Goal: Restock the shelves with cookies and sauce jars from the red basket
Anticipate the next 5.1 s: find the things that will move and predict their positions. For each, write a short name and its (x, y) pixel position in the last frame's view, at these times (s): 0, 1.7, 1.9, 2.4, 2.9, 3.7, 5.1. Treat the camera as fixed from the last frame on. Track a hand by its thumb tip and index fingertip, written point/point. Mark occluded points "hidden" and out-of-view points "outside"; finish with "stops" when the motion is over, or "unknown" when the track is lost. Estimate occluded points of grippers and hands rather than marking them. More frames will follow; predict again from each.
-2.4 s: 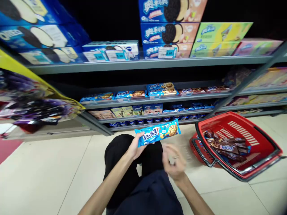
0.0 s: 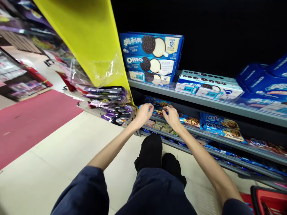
left hand: (152, 108)/(153, 109) (143, 116)/(144, 109) (148, 110)/(150, 108) (149, 109)/(150, 108) (151, 104)/(150, 103) (161, 153)/(162, 151) (172, 168)/(174, 166)
right hand: (163, 110)/(162, 108) (151, 111)/(151, 111) (161, 110)/(161, 109) (162, 112)/(160, 112) (165, 106)/(166, 105) (250, 197)/(247, 189) (212, 197)/(216, 197)

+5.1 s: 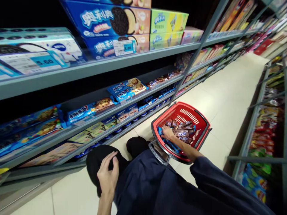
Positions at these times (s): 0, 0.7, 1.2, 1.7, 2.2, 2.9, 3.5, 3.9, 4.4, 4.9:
red shopping basket: (181, 131) (181, 131) (181, 131) (181, 131) (182, 131) (201, 119) (212, 87) stops
brown Chips Ahoy cookie pack: hidden (175, 129) (179, 116) (159, 125) (150, 123) (158, 105) (179, 84) (180, 83) (174, 68) (172, 73)
right hand: (160, 132)/(162, 130) (172, 133)/(173, 130) (181, 122)/(181, 121) (169, 133)/(166, 128) (173, 153)/(175, 150) (201, 135)/(202, 133) (191, 92)/(187, 91) (190, 78)/(186, 78) (185, 66)/(182, 66) (184, 71)/(181, 71)

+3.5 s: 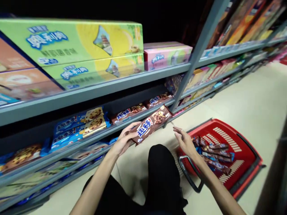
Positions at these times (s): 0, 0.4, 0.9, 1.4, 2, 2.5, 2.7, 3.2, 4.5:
brown Chips Ahoy cookie pack: (152, 124) (155, 123) (145, 100) (145, 106) (142, 113) (153, 124) (152, 123) (148, 117) (127, 102)
left hand: (139, 132)/(140, 123) (144, 125)/(143, 121) (125, 107)/(118, 106) (126, 114)/(122, 110) (122, 121)/(121, 119) (133, 130)/(134, 129) (134, 129)/(133, 128) (129, 124)/(127, 122) unknown
right hand: (176, 133)/(173, 128) (173, 115)/(169, 112) (165, 97)/(162, 95) (164, 103)/(163, 100) (162, 109)/(161, 108) (169, 118)/(168, 117) (169, 118)/(168, 117) (166, 112)/(166, 110) (138, 99)/(137, 96)

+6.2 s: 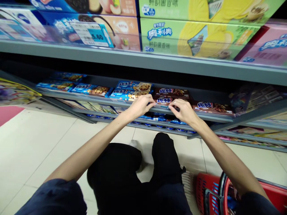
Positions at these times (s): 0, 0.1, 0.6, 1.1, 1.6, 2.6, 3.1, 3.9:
brown Chips Ahoy cookie pack: hidden hidden hidden hidden hidden outside outside (212, 143)
left hand: (156, 104)/(156, 105) (156, 104)/(156, 104) (162, 106)/(161, 104) (163, 99)/(164, 95) (162, 99)/(161, 93) unknown
right hand: (169, 107)/(168, 109) (172, 105)/(169, 105) (183, 109)/(179, 106) (186, 101)/(183, 97) (186, 101)/(184, 96) outside outside (258, 165)/(250, 154)

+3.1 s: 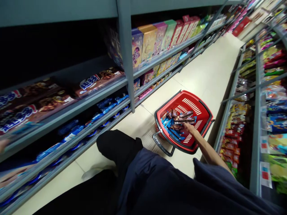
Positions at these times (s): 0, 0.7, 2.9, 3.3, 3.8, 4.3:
brown Chips Ahoy cookie pack: (184, 122) (89, 125) (86, 69) stops
right hand: (183, 131)/(183, 127) (126, 110)/(130, 102) unknown

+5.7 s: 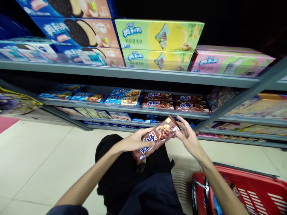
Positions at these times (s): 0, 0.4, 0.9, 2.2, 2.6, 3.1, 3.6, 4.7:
brown Chips Ahoy cookie pack: (156, 139) (163, 119) (161, 114) (159, 94) stops
brown Chips Ahoy cookie pack: hidden hidden hidden hidden (249, 201) (253, 214) (195, 146) (155, 128)
left hand: (158, 144)/(162, 130) (141, 127)/(141, 110) (141, 117)/(136, 108) (147, 91)/(146, 92) (146, 138)/(145, 138) (150, 148)/(149, 146) (185, 140)/(185, 141) (155, 125)/(153, 117)
right hand: (174, 133)/(173, 122) (183, 118)/(183, 111) (183, 114)/(181, 108) (179, 97)/(179, 94) (280, 209)/(274, 203) outside (204, 154)/(202, 145) (168, 144)/(168, 139)

